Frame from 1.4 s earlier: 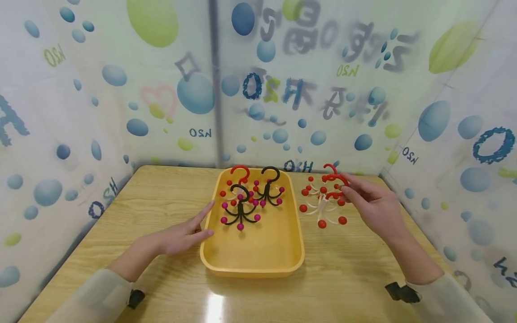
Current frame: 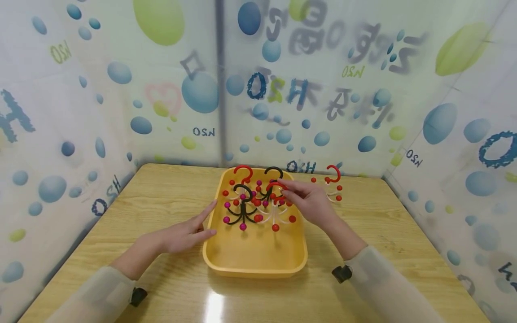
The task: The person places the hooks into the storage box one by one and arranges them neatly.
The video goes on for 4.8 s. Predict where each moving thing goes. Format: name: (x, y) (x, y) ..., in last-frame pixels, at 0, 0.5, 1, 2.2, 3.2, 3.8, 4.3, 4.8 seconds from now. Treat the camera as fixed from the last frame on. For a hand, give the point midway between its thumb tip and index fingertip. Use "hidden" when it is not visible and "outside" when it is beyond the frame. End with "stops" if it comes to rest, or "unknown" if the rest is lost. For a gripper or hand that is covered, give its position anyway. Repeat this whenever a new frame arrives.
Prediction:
right hand: (276, 187) (273, 192) (277, 193) (281, 194) (327, 192) (335, 172) stops

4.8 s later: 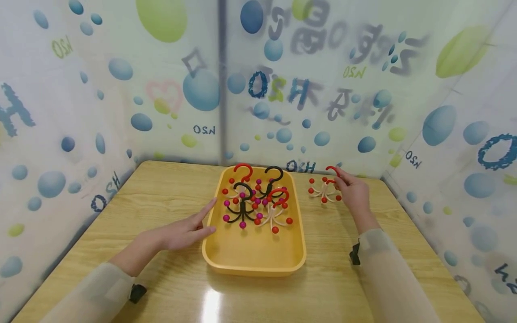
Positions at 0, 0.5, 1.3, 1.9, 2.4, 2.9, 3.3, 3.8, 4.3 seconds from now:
white multi-prong hook with red top and beads: (326, 186) (326, 188) (330, 216) (298, 224) (267, 220) (258, 227) (257, 232) stops
right hand: (332, 171) (334, 174) (344, 198) (312, 205) (276, 203) (261, 209) (260, 214) stops

